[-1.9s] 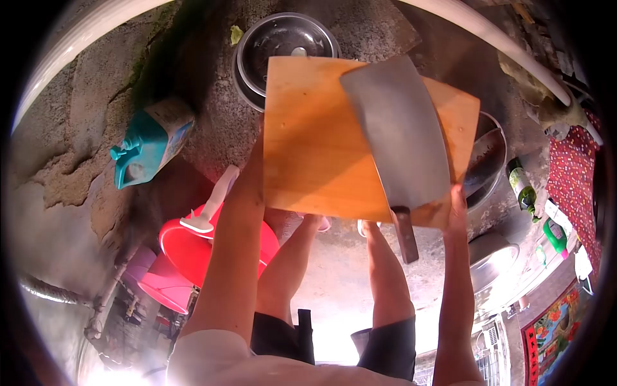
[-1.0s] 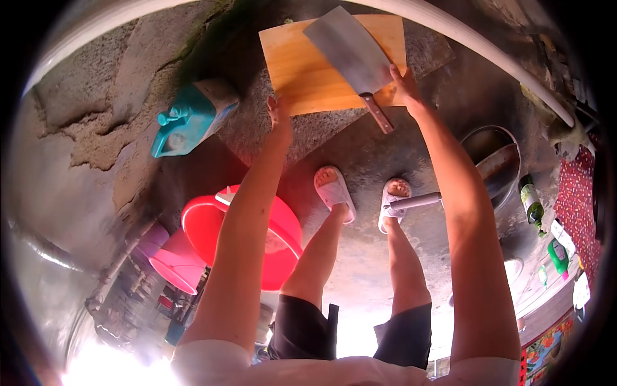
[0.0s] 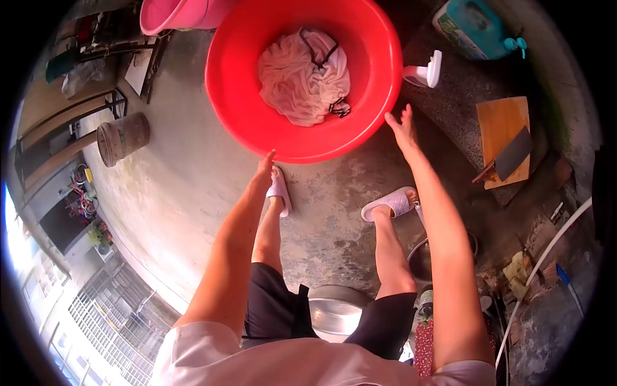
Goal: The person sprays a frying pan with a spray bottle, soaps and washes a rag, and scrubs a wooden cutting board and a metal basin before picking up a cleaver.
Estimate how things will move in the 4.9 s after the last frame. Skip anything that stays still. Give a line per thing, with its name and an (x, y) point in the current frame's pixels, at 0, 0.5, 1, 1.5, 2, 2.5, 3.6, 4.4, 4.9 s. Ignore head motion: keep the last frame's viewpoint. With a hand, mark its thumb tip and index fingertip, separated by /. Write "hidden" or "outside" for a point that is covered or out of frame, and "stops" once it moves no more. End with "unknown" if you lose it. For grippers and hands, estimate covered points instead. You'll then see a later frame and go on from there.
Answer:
red plastic basin with laundry: (304, 72) (238, 121) (174, 139) (167, 135) stops
white spray bottle: (422, 72) (422, 72) (422, 72) (422, 72) (422, 72) (432, 81) (431, 298) (441, 291) (447, 294)
left hand: (277, 148)/(275, 152) (223, 191)/(228, 193) (191, 176)/(200, 171) (239, 184)/(236, 164) (424, 126)/(415, 100) (423, 78)/(421, 63) (365, 258)/(362, 248) (299, 232)/(296, 226) (296, 233)/(295, 229)
right hand: (389, 114)/(407, 105) (278, 145)/(300, 132) (187, 176)/(195, 167) (361, 245)/(362, 237) (473, 303)/(467, 292) (382, 324)/(379, 316) (456, 286)/(457, 279) (468, 280)/(463, 281) (477, 291)/(474, 289)

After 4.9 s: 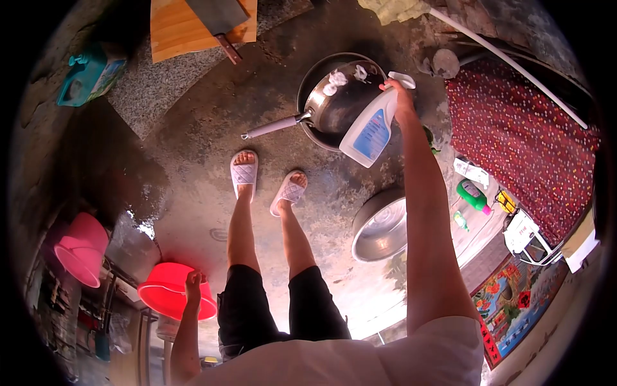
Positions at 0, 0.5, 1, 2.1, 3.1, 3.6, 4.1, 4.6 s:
white spray bottle: (373, 126) (379, 129) (366, 134) (324, 149) (328, 142) (365, 125) (368, 122) (356, 124)
left hand: (199, 274)/(200, 272) (202, 275)/(203, 272) (205, 278)/(207, 275) (210, 280)/(211, 277) (212, 282)/(213, 279) (211, 280)/(211, 277) stops
right hand: (391, 79)/(388, 81) (393, 84)/(393, 83) (359, 91)/(362, 97) (314, 115)/(325, 115) (332, 93)/(336, 103) (391, 79)/(386, 84) (407, 83)/(400, 87) (401, 88)/(393, 91)

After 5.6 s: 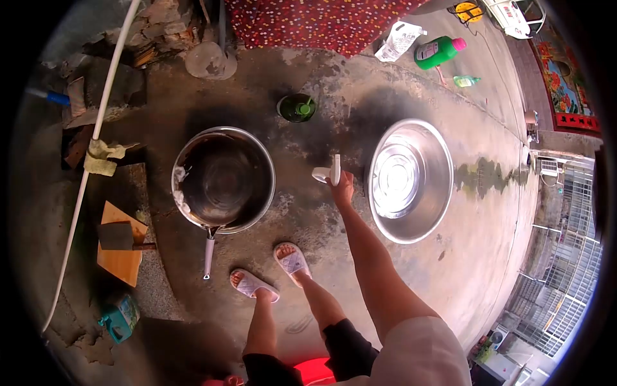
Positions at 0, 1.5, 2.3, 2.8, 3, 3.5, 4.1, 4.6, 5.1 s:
wooden cutting board: (121, 243) (121, 243) (121, 243) (121, 243) (121, 244) (121, 256) (148, 301) (162, 306) (143, 301)
cleaver with wooden handle: (119, 237) (119, 237) (119, 237) (116, 241) (118, 236) (102, 245) (115, 251) (115, 255) (116, 263)
white spray bottle: (327, 173) (315, 187) stops
left hand: (236, 372)/(237, 373) outside (162, 374)/(158, 368) (130, 285)/(120, 282) (123, 277)/(120, 272) (120, 287)/(122, 281) (148, 330)/(148, 321) (170, 335)/(170, 329) (154, 336)/(152, 327)
right hand: (326, 181)/(336, 171) outside (168, 373)/(169, 369) (134, 263)/(122, 259) (140, 257)/(127, 252) (125, 263)/(112, 260) (141, 265)/(127, 264) (135, 259)/(124, 259) (141, 269)/(127, 266)

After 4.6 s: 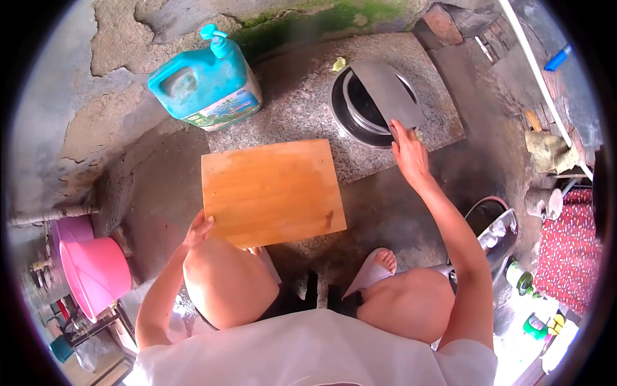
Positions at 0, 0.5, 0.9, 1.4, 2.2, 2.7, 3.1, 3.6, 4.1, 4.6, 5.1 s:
wooden cutting board: (273, 192) (297, 158) (374, 94) (376, 105) (375, 111) (369, 123) (374, 106) (377, 109) (375, 110) (378, 113) (378, 116)
cleaver with wooden handle: (389, 98) (386, 104) (394, 172) stops
steel frying pan: (497, 239) (497, 239) (497, 239) (497, 239) (497, 239) (497, 239) (497, 239) (497, 239) (497, 239) (487, 252) (514, 282)
left hand: (211, 217)/(217, 208) (212, 194)/(222, 177) (317, 109)/(321, 103) (328, 116)/(328, 114) (332, 130)/(328, 126) (332, 128)/(327, 126) (323, 112)/(317, 103) (331, 136)/(324, 129) (331, 137)/(328, 129) (328, 128)/(324, 123) (329, 127)/(327, 123)
right hand: (396, 146)/(397, 121) (381, 160)/(388, 130) (374, 192)/(395, 158) (386, 192)/(399, 168) (451, 284)/(438, 293) (454, 292)/(441, 301) (496, 234)/(486, 240) unknown

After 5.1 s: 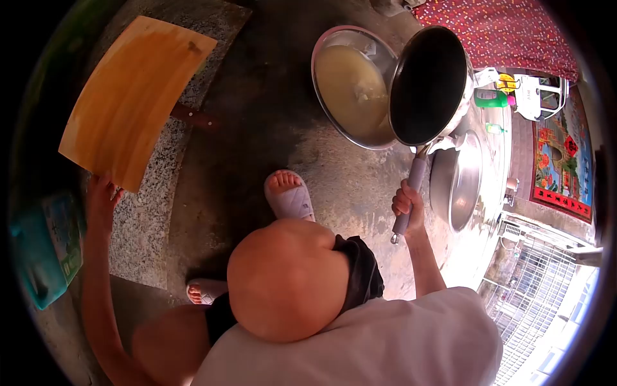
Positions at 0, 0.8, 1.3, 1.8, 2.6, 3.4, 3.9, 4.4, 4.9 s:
steel frying pan: (430, 86) (431, 84) (396, 83) (374, 80) (363, 74) stops
gray dish rag: hidden hidden (352, 79) (306, 53) (240, 32) (241, 18) (106, 67) (114, 343) (86, 295)
dark green pump bottle: (437, 75) (437, 75) (437, 75) (437, 75) (437, 75) (435, 75) (464, 67) (183, 18) outside
left hand: (106, 170)/(108, 163) (360, 89)/(366, 83) (348, 53)/(357, 65) (296, 37)/(304, 34) (240, 18)/(247, 26) (249, 3)/(236, 24) (134, 35)/(115, 79) (107, 314)/(116, 330) (91, 285)/(97, 303)
right hand: (406, 186)/(407, 190) (422, 199)/(423, 200) (400, 192)/(401, 192) (359, 175)/(360, 177) (431, 119)/(425, 117) (458, 83)/(463, 81) (496, 57)/(501, 57) unknown

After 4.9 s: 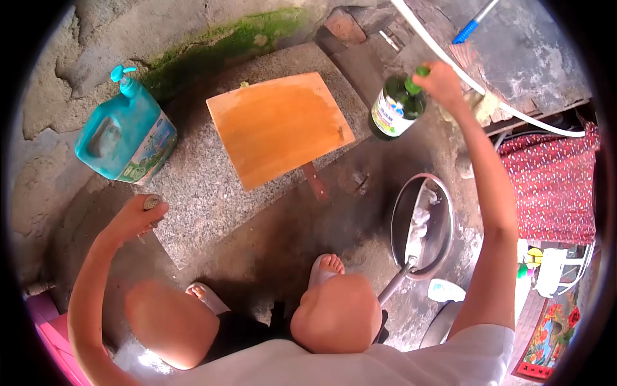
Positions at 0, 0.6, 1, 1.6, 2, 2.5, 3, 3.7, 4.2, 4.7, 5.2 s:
gray dish rag: (151, 206) (106, 257) (60, 256) (106, 120) (166, 49) (148, 80) (153, 87) (163, 80) (162, 84) (173, 67) (169, 78)
dark green pump bottle: (397, 106) (278, 40) (138, 189) (138, 200) stops
left hand: (167, 206)/(152, 221) (114, 246)/(113, 264) (55, 233)/(64, 245) (139, 39)/(131, 44) (130, 25)/(134, 21) (145, 61)/(145, 63) (142, 54)/(144, 61) (150, 57)/(150, 63) (152, 57)/(150, 63) (156, 63)/(153, 66) (152, 65)/(155, 65)
right hand: (417, 75)/(422, 72) (302, 8)/outside (102, 180)/(98, 171) (150, 64)/(145, 78) (166, 43)/(160, 47) (155, 63)/(146, 72) (154, 72)/(150, 76) (162, 67)/(162, 69) (164, 65)/(160, 70) (181, 51)/(169, 57) (175, 63)/(165, 62)

